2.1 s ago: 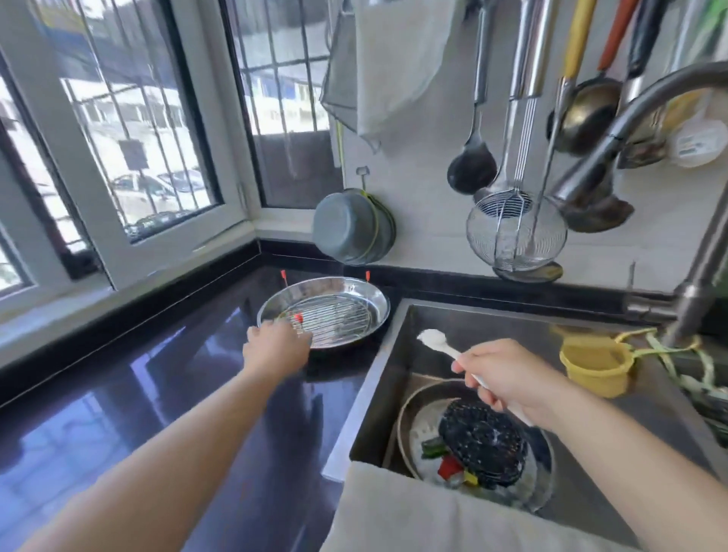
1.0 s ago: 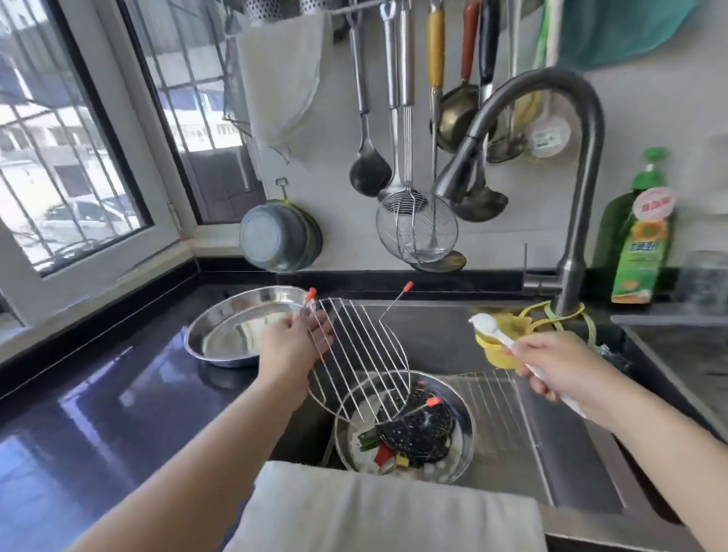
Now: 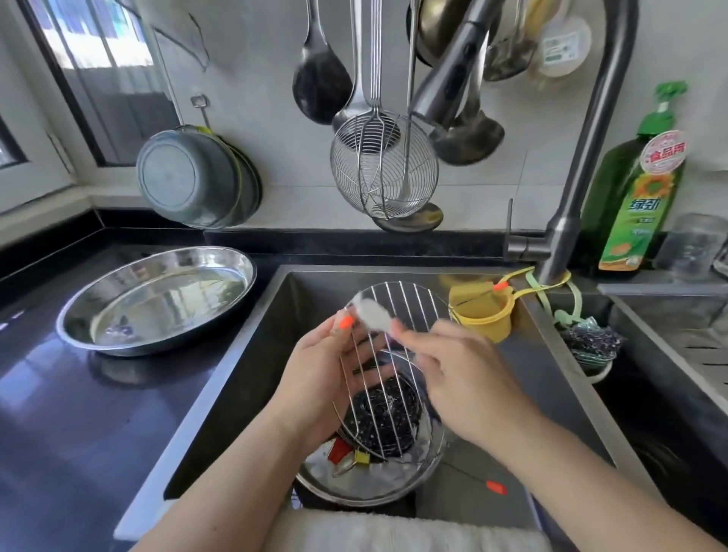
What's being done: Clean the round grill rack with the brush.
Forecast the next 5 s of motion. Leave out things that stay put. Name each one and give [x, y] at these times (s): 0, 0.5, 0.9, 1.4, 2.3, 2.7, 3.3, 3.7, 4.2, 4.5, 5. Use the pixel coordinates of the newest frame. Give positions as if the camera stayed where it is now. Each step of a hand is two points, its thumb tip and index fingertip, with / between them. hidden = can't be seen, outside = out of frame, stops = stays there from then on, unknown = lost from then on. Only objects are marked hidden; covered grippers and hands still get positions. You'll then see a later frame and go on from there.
small white cleaning brush: [389, 326] [413, 323] [406, 330] [421, 412] [417, 339] [416, 321] [421, 337] [415, 360] [424, 444] [410, 385] [401, 366]
round wire grill rack with orange-tipped legs: [398, 366] [411, 393] [405, 384] [369, 349] [384, 353] [409, 384] [413, 387] [367, 348] [352, 495] [361, 440] [368, 439]
left hand: [347, 316]/[377, 310] [354, 319]/[385, 330] [345, 314]/[377, 327] [299, 305]/[334, 310] [311, 313]/[344, 322] [346, 325]/[371, 334] [345, 328]/[369, 337] [292, 321]/[311, 321] [263, 414]/[272, 437] [307, 358]/[303, 388] [310, 362]/[308, 389]
right hand: [418, 350]/[391, 312] [441, 341]/[413, 308] [436, 346]/[405, 316] [446, 409]/[410, 399] [446, 357]/[416, 325] [442, 344]/[414, 310] [450, 348]/[418, 323] [449, 364]/[403, 348] [464, 458]/[412, 421] [443, 390]/[398, 360] [440, 369]/[395, 349]

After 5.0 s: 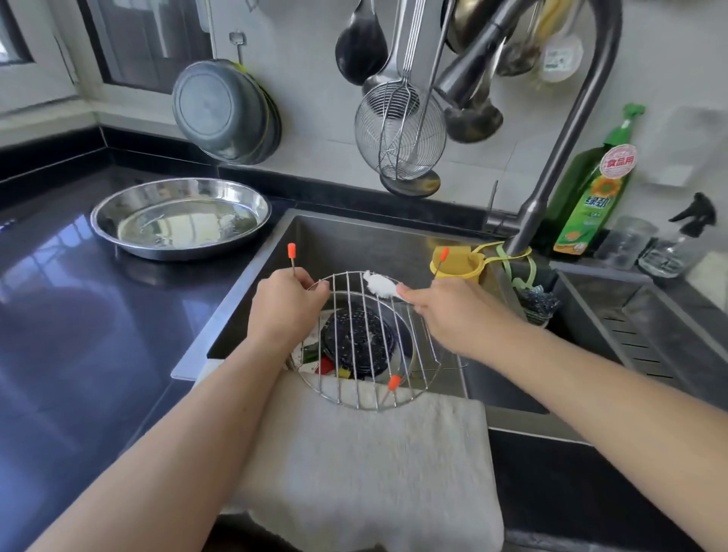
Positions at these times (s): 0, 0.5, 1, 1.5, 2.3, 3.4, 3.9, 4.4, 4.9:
small white cleaning brush: [395, 291] [404, 293] [415, 287] [426, 336] [444, 317] [459, 364] [426, 301] [423, 292] [419, 320]
round wire grill rack with orange-tipped legs: [364, 339] [368, 347] [362, 334] [365, 336] [366, 337] [356, 338] [339, 290] [337, 281] [313, 257]
left hand: [323, 279]/[319, 300] [333, 282]/[328, 301] [321, 274]/[318, 295] [322, 276]/[321, 295] [321, 278]/[320, 296] [315, 282]/[313, 297] [269, 253]/[290, 267] [274, 263]/[285, 264] [261, 262]/[268, 254]
right hand: [425, 296]/[391, 279] [430, 299]/[402, 280] [436, 297]/[413, 275] [451, 347]/[419, 321] [463, 331]/[437, 310] [478, 371]/[453, 356] [446, 310]/[428, 290] [438, 309]/[423, 281] [433, 335]/[418, 311]

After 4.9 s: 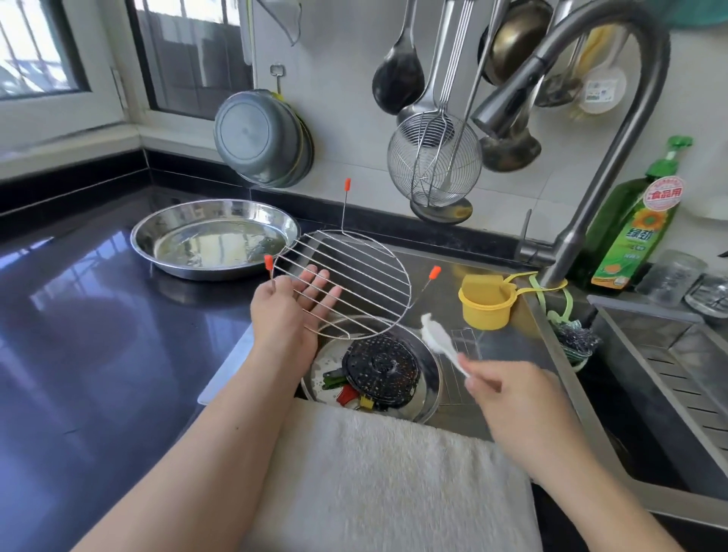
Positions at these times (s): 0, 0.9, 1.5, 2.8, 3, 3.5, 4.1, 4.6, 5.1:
small white cleaning brush: [453, 355] [417, 316] [418, 309] [426, 299] [416, 304] [431, 299] [460, 284] [395, 324] [423, 309]
round wire grill rack with orange-tipped legs: [342, 283] [328, 265] [344, 255] [358, 232] [376, 240] [377, 239] [387, 244] [373, 270] [364, 259]
left hand: [290, 286]/[298, 278] [276, 287]/[277, 280] [356, 291]/[330, 280] [337, 266]/[369, 275] [348, 273]/[381, 286] [355, 270]/[379, 268] [368, 283]/[391, 283] [377, 327]/[386, 294] [368, 322]/[380, 284]
right hand: [468, 372]/[452, 345] [430, 336]/[415, 308] [431, 332]/[421, 304] [435, 323]/[429, 294] [431, 327]/[423, 294] [441, 324]/[437, 293] [465, 309]/[465, 279] [414, 345]/[397, 321] [432, 334]/[429, 299]

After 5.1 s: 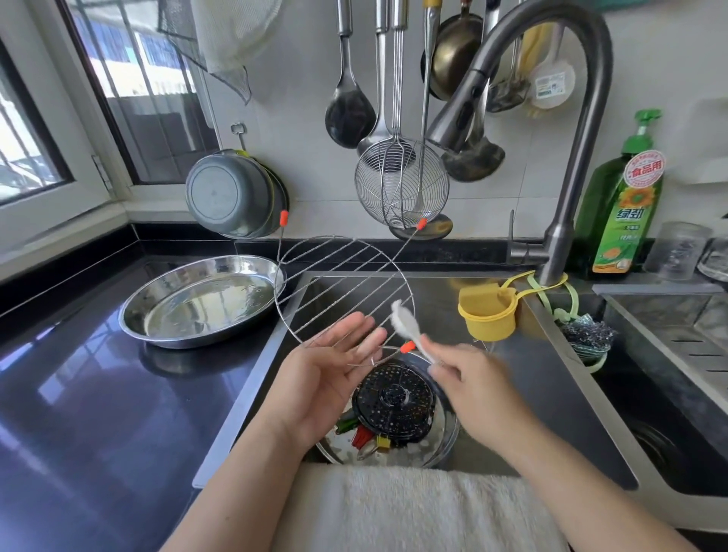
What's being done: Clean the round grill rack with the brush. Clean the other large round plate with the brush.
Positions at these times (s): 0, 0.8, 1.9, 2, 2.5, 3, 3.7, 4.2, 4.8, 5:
small white cleaning brush: [416, 338] [453, 318] [420, 328] [428, 333] [423, 316] [444, 316] [474, 356] [418, 353] [384, 351] [384, 348]
round wire grill rack with orange-tipped legs: [345, 299] [358, 352] [393, 380] [392, 383] [403, 372] [395, 361] [400, 399] [397, 417] stops
left hand: [359, 365]/[367, 320] [372, 383]/[379, 334] [365, 336]/[376, 340] [366, 338]/[379, 339] [355, 333]/[367, 340] [338, 325]/[351, 328] [332, 379]/[349, 379] [288, 377]/[288, 373] [163, 340]/[155, 325] [157, 319]/[146, 307]
right hand: [430, 362]/[420, 326] [468, 334]/[455, 304] [440, 348]/[420, 319] [446, 346]/[426, 318] [436, 344]/[427, 304] [461, 331]/[443, 307] [491, 360]/[467, 352] [435, 362]/[407, 348] [400, 363]/[381, 343] [399, 358]/[380, 339]

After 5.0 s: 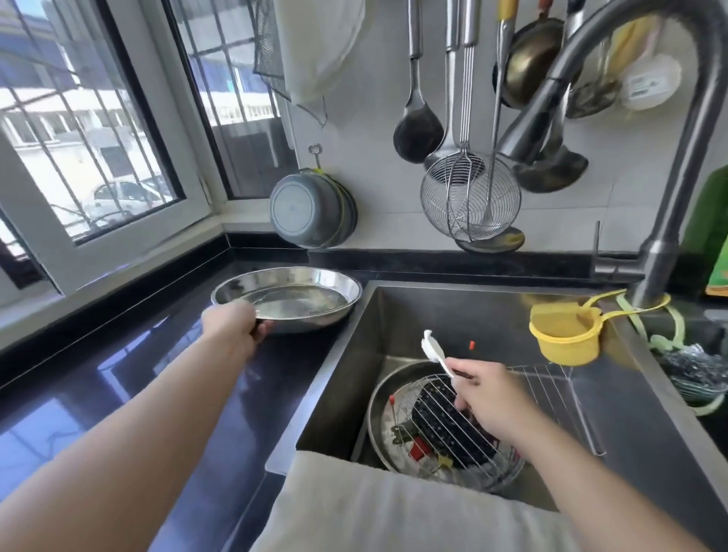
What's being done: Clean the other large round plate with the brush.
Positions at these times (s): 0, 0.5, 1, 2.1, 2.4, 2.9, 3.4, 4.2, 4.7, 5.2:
small white cleaning brush: [444, 363] [524, 303] [540, 335] [612, 283] [591, 254] [598, 259] [572, 253] [473, 325] [501, 303] [498, 312]
large round stainless steel plate: [287, 299] [360, 319] [476, 358] [441, 368] [438, 364] [457, 357] [459, 354] [453, 365] [463, 362] [467, 361]
left hand: [242, 319]/[234, 308] [312, 241]/[324, 250] [414, 296]/[432, 301] [387, 304]/[393, 334] [373, 313]/[385, 333] [417, 322]/[429, 331] [429, 329]/[445, 332] [435, 339]/[447, 328] [451, 354]/[470, 331] [460, 365]/[476, 331]
right hand: [459, 374]/[440, 353] [531, 325]/[514, 309] [531, 386]/[536, 376] [596, 299]/[585, 298] [566, 267]/[574, 250] [588, 286]/[592, 264] [579, 272]/[574, 244] [497, 341]/[466, 302] [531, 320]/[501, 287] [524, 339]/[494, 300]

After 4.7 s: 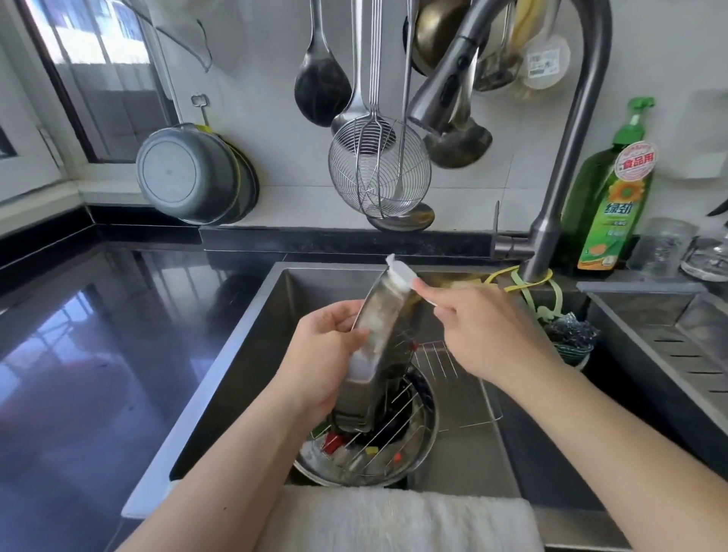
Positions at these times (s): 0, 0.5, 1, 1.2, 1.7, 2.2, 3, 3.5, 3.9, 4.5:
small white cleaning brush: [413, 282] [410, 292] [391, 299] [385, 308] [386, 322] [386, 331] [369, 342] [401, 338] [390, 332] [418, 327]
large round stainless steel plate: [375, 347] [380, 345] [375, 337] [369, 334] [362, 345] [350, 333] [344, 341] [345, 334] [340, 328] [348, 330]
left hand: [362, 339]/[382, 314] [372, 351]/[388, 313] [365, 353]/[384, 335] [362, 349]/[376, 327] [354, 327]/[373, 328] [324, 328]/[350, 322] [348, 324]/[384, 331] [324, 325]/[352, 325] [335, 318]/[357, 321] [317, 320]/[333, 316]
right hand: [442, 298]/[413, 265] [435, 319]/[406, 280] [418, 326]/[390, 286] [415, 334]/[384, 296] [411, 344]/[382, 308] [411, 349]/[385, 308] [391, 364]/[362, 325] [425, 357]/[401, 321] [407, 351]/[385, 317] [437, 344]/[415, 311]

